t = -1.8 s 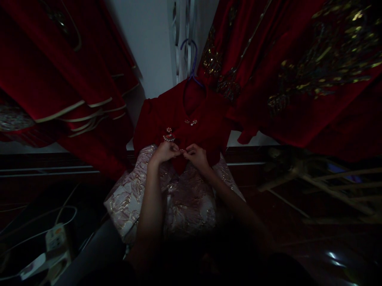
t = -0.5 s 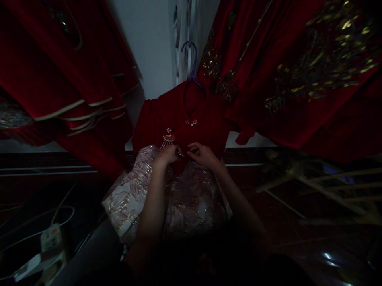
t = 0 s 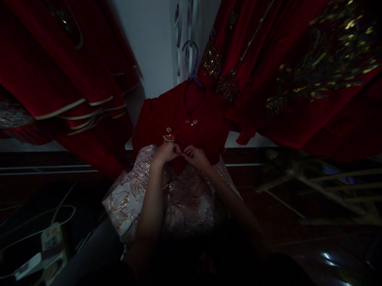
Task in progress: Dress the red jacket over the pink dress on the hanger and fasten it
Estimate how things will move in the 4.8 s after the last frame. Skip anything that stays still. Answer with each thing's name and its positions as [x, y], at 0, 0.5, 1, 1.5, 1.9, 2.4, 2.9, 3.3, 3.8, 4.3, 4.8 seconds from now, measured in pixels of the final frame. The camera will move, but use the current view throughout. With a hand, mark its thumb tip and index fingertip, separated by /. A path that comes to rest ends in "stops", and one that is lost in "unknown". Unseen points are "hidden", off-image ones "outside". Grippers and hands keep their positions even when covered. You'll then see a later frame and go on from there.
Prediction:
red jacket: [184, 123] [183, 123] [184, 123] [183, 124] [182, 124] [183, 123] [186, 127] [188, 128] [188, 125] [188, 100] [188, 102]
left hand: [178, 155]/[179, 154] [182, 152]/[181, 150] [184, 152]/[181, 150] [184, 142]/[180, 142] [168, 134]/[171, 133] [185, 126]/[187, 125] [194, 122]/[194, 121] [195, 123]/[197, 122] [178, 130]/[176, 130] [167, 111]/[163, 109] [161, 111]/[158, 112]
right hand: [184, 155]/[185, 153] [185, 151]/[186, 150] [185, 150]/[188, 149] [190, 148]/[192, 147] [192, 153]/[193, 150] [194, 161]/[194, 158] [203, 163]/[202, 161] [206, 166]/[201, 161] [182, 109]/[199, 107] [219, 94]/[222, 96] [218, 100]/[224, 98]

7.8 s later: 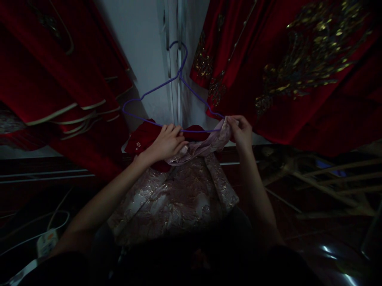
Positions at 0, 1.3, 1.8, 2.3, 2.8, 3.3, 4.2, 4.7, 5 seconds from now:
red jacket: [144, 141] [144, 141] [144, 141] [149, 151] [150, 151] [137, 135] [128, 131] [159, 124] [159, 126]
pink brocade dress: [178, 189] [168, 185] [168, 185] [167, 186] [168, 185] [168, 185] [167, 187] [168, 192] [164, 196]
left hand: [187, 143]/[182, 141] [132, 111]/[132, 116] [126, 97]/[132, 100] [141, 142]/[140, 138] [148, 144]/[147, 139] [139, 90]/[135, 94] [147, 95]/[142, 97] [173, 88]/[170, 91] [168, 96]/[167, 103]
right hand: [230, 117]/[230, 118] [218, 98]/[221, 101] [214, 101]/[217, 104] [215, 101]/[217, 104] [214, 100]/[217, 105] [214, 102]/[216, 106] [214, 103]/[217, 106] [212, 97]/[213, 107] [194, 99]/[196, 105]

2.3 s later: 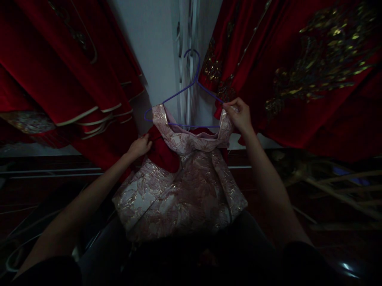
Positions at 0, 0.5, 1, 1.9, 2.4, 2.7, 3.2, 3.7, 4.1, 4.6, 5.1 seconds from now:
red jacket: [161, 152] [162, 151] [154, 136] [150, 132] [175, 127] [175, 128] [177, 127] [179, 126] [180, 125] [183, 126] [186, 127]
pink brocade dress: [183, 183] [184, 182] [184, 182] [184, 184] [184, 188] [181, 192] stops
left hand: [152, 142]/[150, 139] [158, 145]/[157, 140] [152, 94]/[148, 97] [160, 99]/[155, 101] [184, 92]/[181, 94] [179, 100]/[178, 106] [181, 99]/[180, 103] [182, 101]/[181, 103] [182, 102]/[180, 104] [186, 107]/[183, 104] [186, 107]/[183, 106]
right hand: [224, 104]/[227, 107] [224, 104]/[227, 108] [224, 105]/[226, 109] [224, 106]/[227, 109] [222, 101]/[223, 109] [203, 102]/[206, 108] [201, 106]/[206, 110] [208, 104]/[211, 100] [220, 101]/[220, 99] [251, 108]/[254, 100] [226, 121]/[226, 115]

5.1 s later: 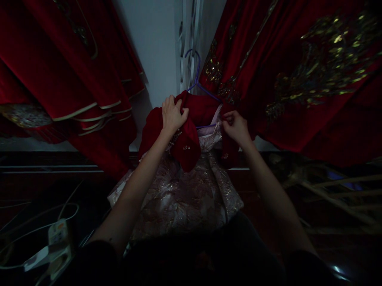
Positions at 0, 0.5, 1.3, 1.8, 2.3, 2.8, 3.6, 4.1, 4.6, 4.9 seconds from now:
left hand: [187, 108]/[184, 106] [185, 110]/[181, 107] [183, 133]/[182, 126] [182, 135]/[178, 132] [187, 131]/[186, 128] [191, 131]/[190, 128] [193, 132]/[194, 129] [195, 130]/[195, 127] [195, 131]/[195, 127] [195, 136]/[197, 131]
right hand: [225, 123]/[226, 117] [193, 118]/[192, 114] [185, 127]/[188, 120] [187, 132]/[188, 126] [190, 132]/[190, 128] [194, 128]/[194, 123] [195, 130]/[195, 123] [196, 129]/[196, 122] [196, 130]/[196, 120] [191, 157]/[203, 131]

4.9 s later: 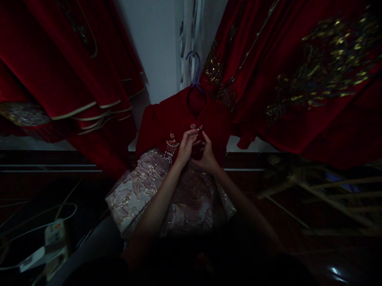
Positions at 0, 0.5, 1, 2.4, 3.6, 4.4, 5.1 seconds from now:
left hand: [194, 136]/[196, 131] [188, 141]/[189, 133] [191, 143]/[194, 140] [177, 139]/[175, 135] [174, 141]/[171, 137] [185, 158]/[187, 150] [184, 155]/[185, 154]
right hand: [190, 157]/[203, 132] [211, 141]/[215, 137] [190, 159]/[194, 143] [180, 136]/[184, 131] [183, 142]/[184, 138] [198, 158]/[196, 153] [197, 155]/[197, 152]

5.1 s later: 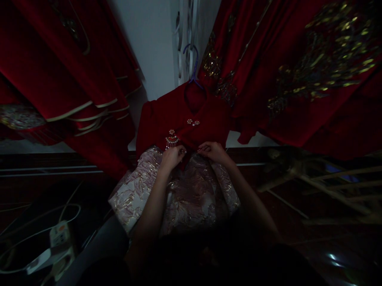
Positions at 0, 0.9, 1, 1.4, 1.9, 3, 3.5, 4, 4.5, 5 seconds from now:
right hand: [198, 152]/[198, 149] [190, 151]/[188, 149] [190, 151]/[188, 149] [190, 152]/[188, 150] [189, 153]/[189, 150] [191, 152]/[188, 149] [199, 143]/[196, 141] [190, 156]/[190, 153] stops

